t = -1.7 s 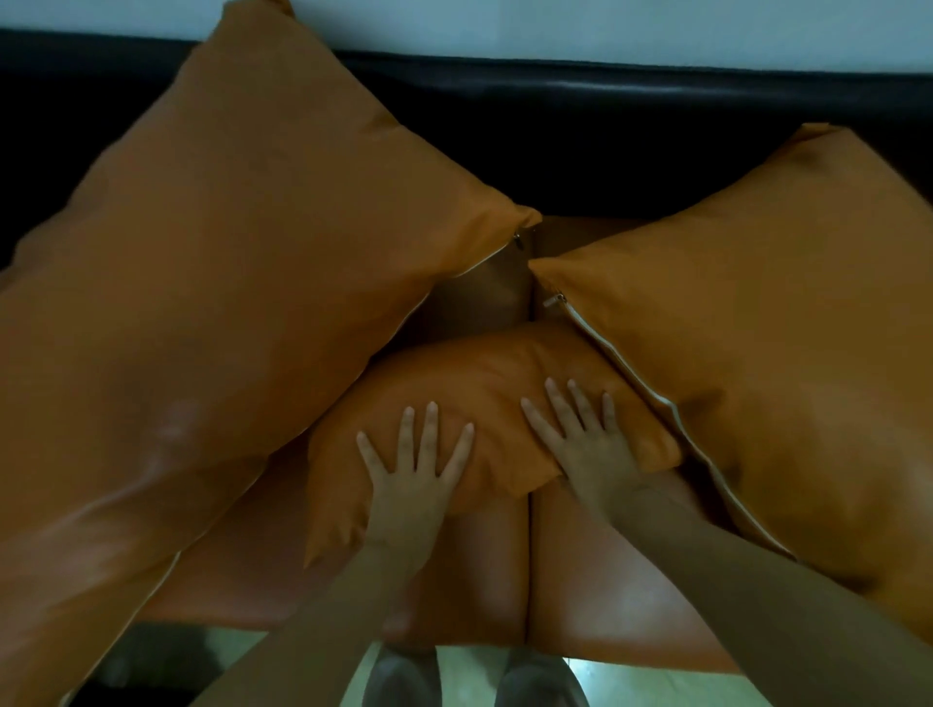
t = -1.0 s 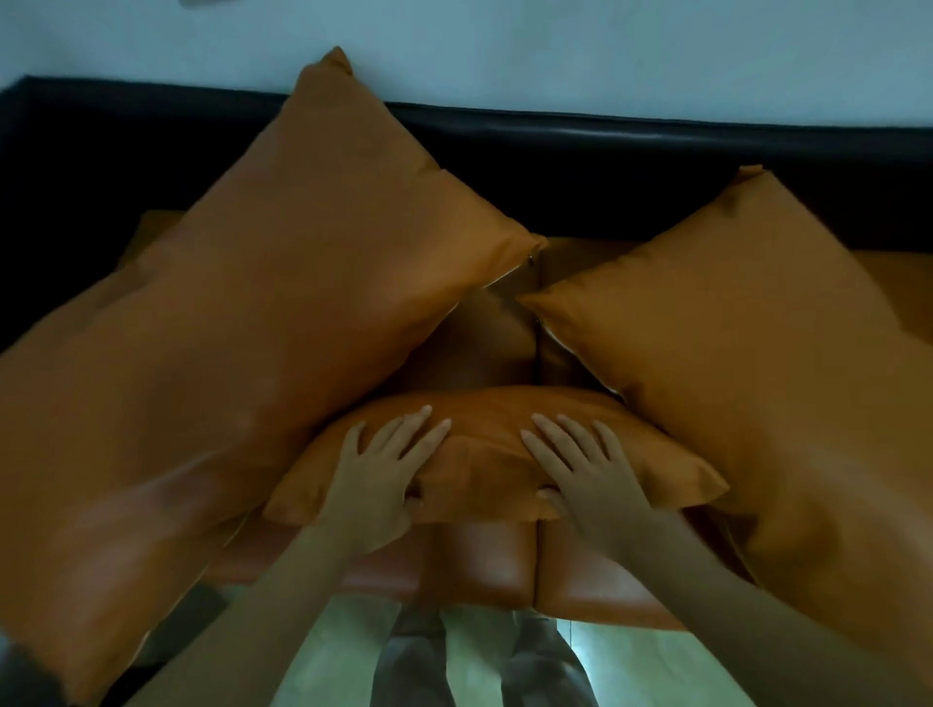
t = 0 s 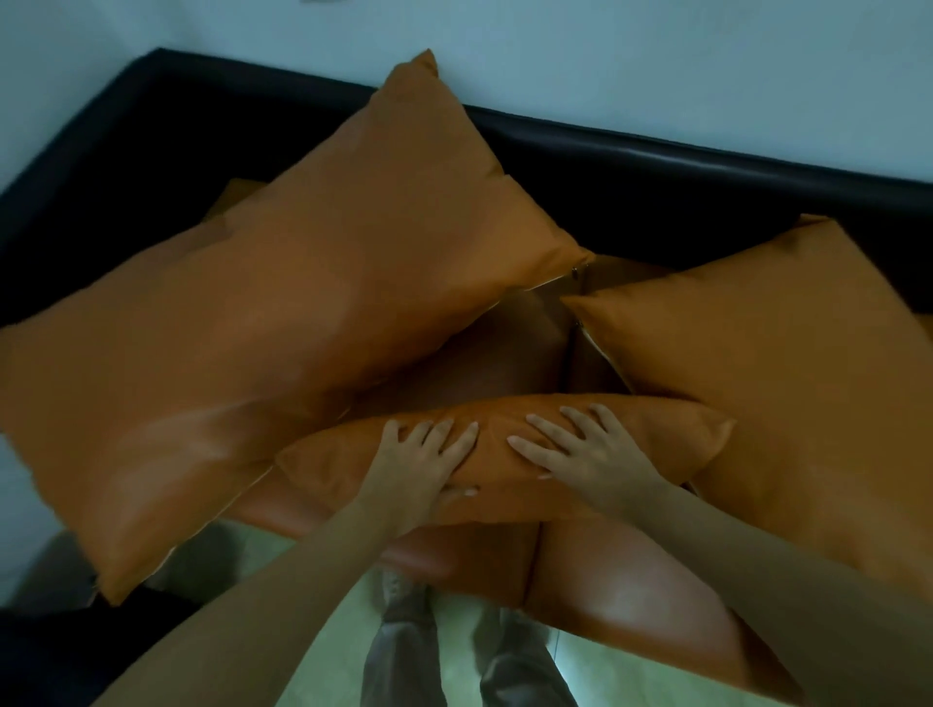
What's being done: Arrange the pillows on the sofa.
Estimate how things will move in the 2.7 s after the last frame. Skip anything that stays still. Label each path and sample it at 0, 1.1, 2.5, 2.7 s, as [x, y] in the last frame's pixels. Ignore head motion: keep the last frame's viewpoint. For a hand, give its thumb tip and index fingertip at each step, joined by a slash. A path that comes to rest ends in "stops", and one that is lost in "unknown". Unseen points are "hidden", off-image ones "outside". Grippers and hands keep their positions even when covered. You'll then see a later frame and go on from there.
small orange leather pillow: [503, 458] [407, 456] [24, 75] [13, 64]
left hand: [477, 487]/[464, 429] [370, 475]/[376, 424] outside outside
right hand: [544, 474]/[523, 437] [438, 458]/[420, 418] [53, 13]/outside [58, 32]/[25, 13]

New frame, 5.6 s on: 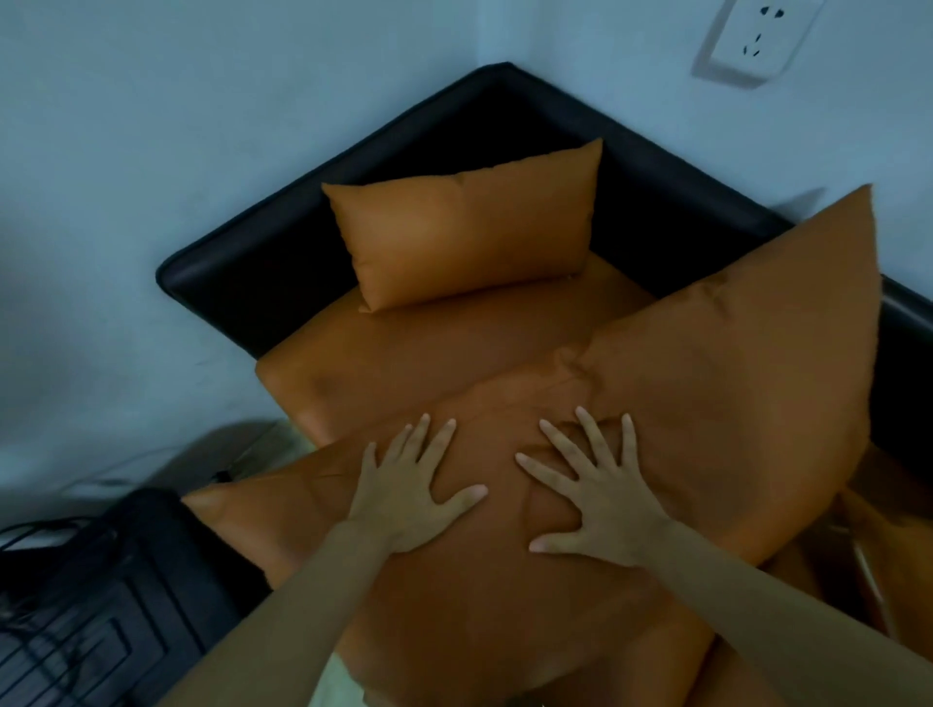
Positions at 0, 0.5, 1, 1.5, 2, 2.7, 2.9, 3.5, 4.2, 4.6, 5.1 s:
small orange leather pillow: [469, 233] [469, 233] [469, 233] [469, 233] [467, 235] [420, 245] [372, 256] [367, 262] [353, 273] stops
large orange leather pillow: [583, 474] [583, 469] [570, 448] [448, 344] stops
left hand: [482, 487]/[449, 416] [513, 483]/[472, 423] [459, 405]/[448, 377] [405, 252]/[379, 180] [397, 268]/[389, 184] [314, 285]/[323, 243] [290, 325]/[273, 272] [313, 317]/[281, 267] [305, 348]/[267, 278] [304, 341]/[263, 271] [327, 347]/[299, 270]

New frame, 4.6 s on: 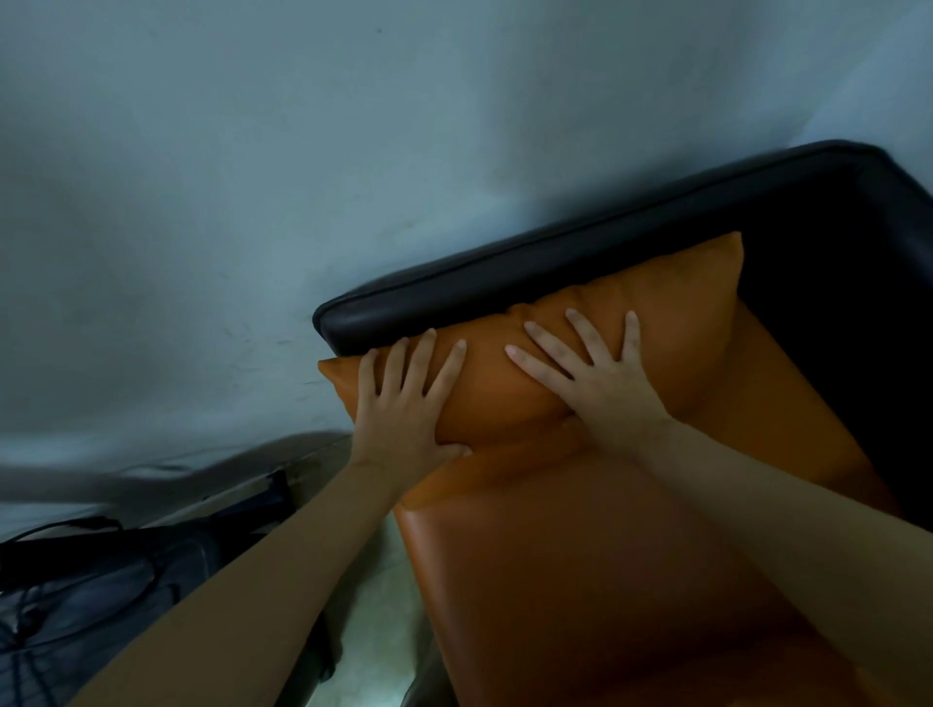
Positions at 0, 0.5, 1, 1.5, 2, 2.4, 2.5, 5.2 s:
small orange leather pillow: [539, 364] [537, 370] [533, 366] [512, 384] [508, 383] [539, 378] [532, 381] [491, 332]
left hand: [463, 458]/[448, 346] [486, 473]/[499, 369] [464, 467]/[489, 390] [427, 440]/[447, 395] [466, 494]/[446, 383] [474, 492]/[488, 378] [475, 489]/[485, 377] unknown
right hand: [571, 427]/[514, 343] [531, 454]/[518, 338] [526, 435]/[514, 363] [509, 415]/[491, 377] [515, 469]/[484, 367] [542, 444]/[522, 366] [540, 447]/[519, 363] unknown

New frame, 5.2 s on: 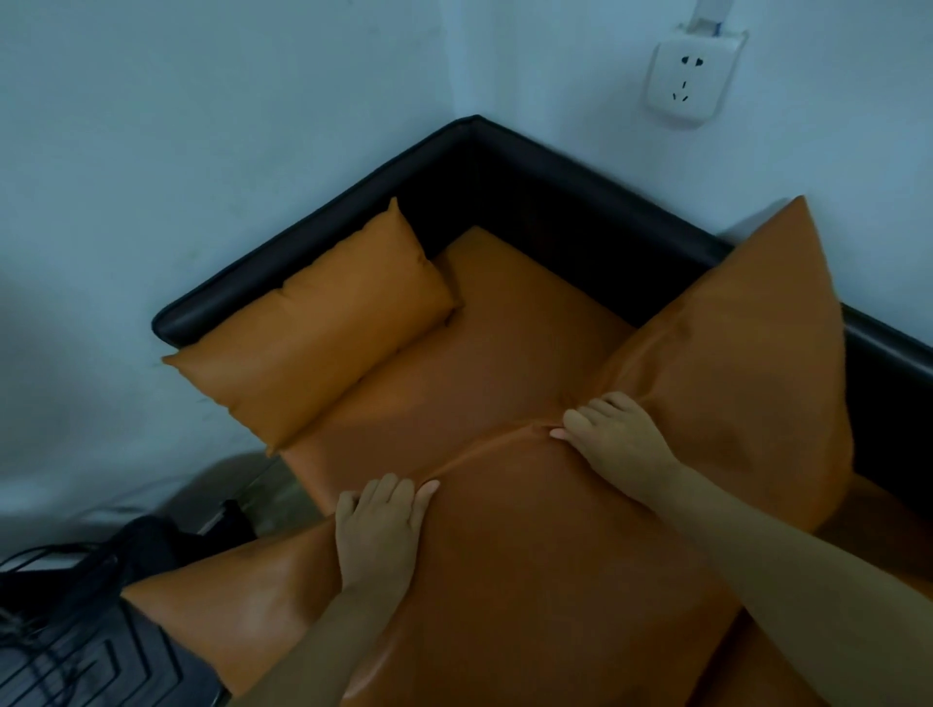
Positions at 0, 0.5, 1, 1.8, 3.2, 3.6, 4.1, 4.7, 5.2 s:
large orange leather pillow: hidden hidden [618, 332] [589, 260] [577, 267] [600, 232] [606, 164] [576, 211] [585, 230]

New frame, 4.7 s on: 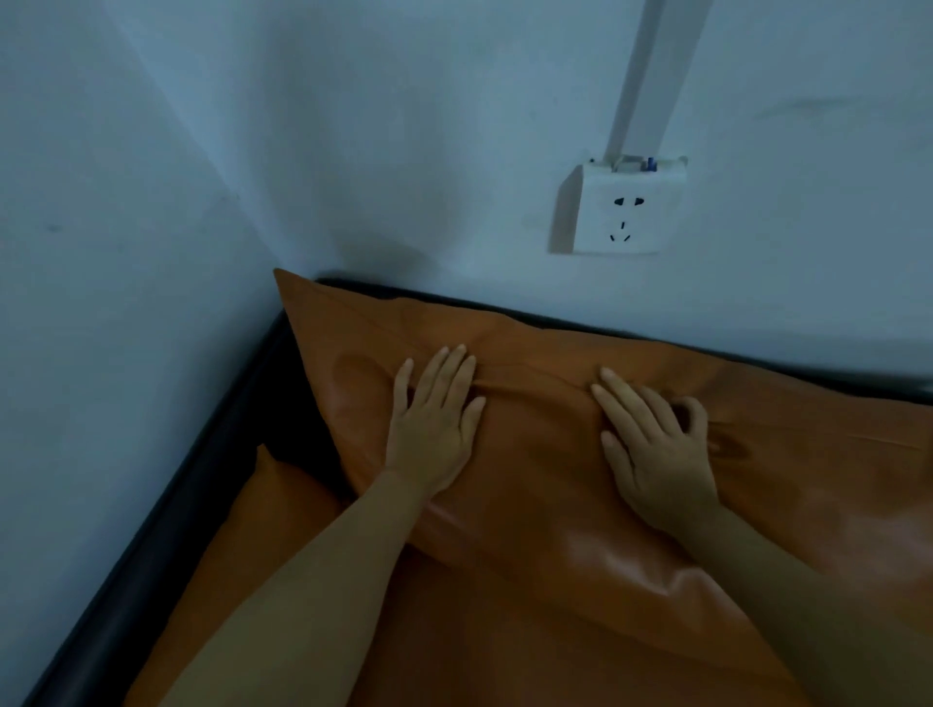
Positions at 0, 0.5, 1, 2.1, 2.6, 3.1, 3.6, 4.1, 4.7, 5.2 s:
large orange leather pillow: [612, 474] [621, 474] [626, 459] [637, 476] [627, 482] [617, 488] [600, 461] [567, 437] stops
left hand: [477, 393]/[468, 359] [487, 408]/[487, 363] [519, 562]/[512, 448] [529, 586]/[520, 465] unknown
right hand: [605, 430]/[599, 386] [606, 457]/[597, 410] [649, 598]/[647, 519] [622, 607]/[642, 502] unknown

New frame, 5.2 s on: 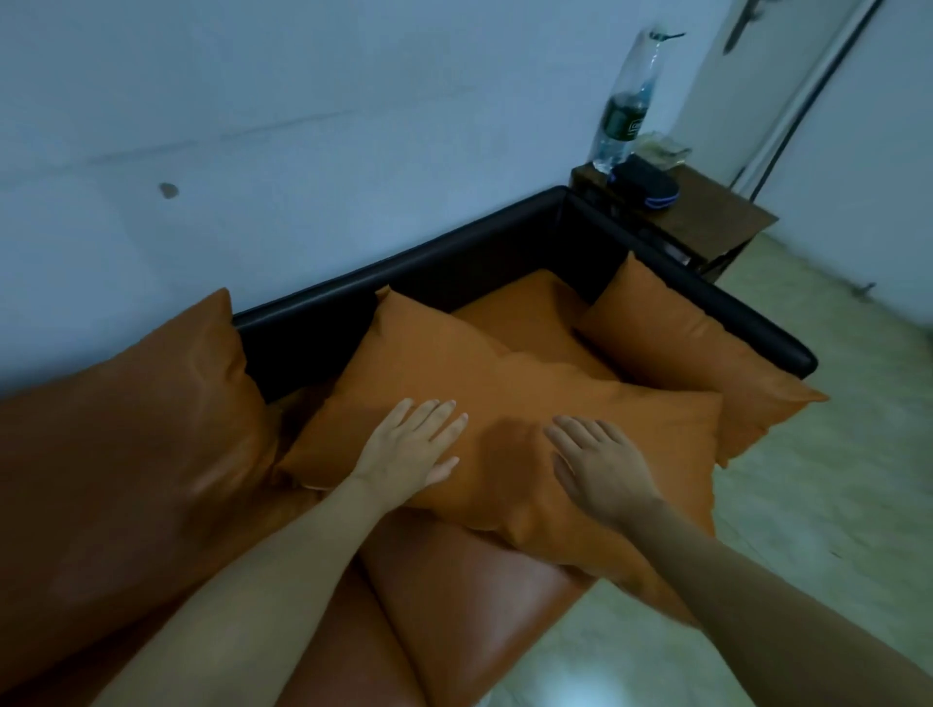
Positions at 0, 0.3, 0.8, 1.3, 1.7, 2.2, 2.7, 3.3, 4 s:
large orange leather pillow: [525, 445] [525, 445] [531, 448] [519, 450] [525, 460] [524, 450] [527, 326] [491, 326] [483, 345]
left hand: [456, 455]/[458, 414] [477, 408]/[475, 376] [517, 351]/[506, 335] [517, 350]/[504, 348] [511, 356]/[498, 358] [502, 343]/[484, 355] [446, 280]/[432, 293] [421, 297]/[405, 301] [424, 275]/[403, 282]
right hand: [556, 456]/[555, 442] [562, 406]/[561, 397] [586, 357]/[578, 354] [570, 367]/[572, 384] [571, 365]/[574, 388] [580, 350]/[582, 372] [520, 248]/[530, 254] [503, 259]/[497, 266] [492, 259]/[498, 265]

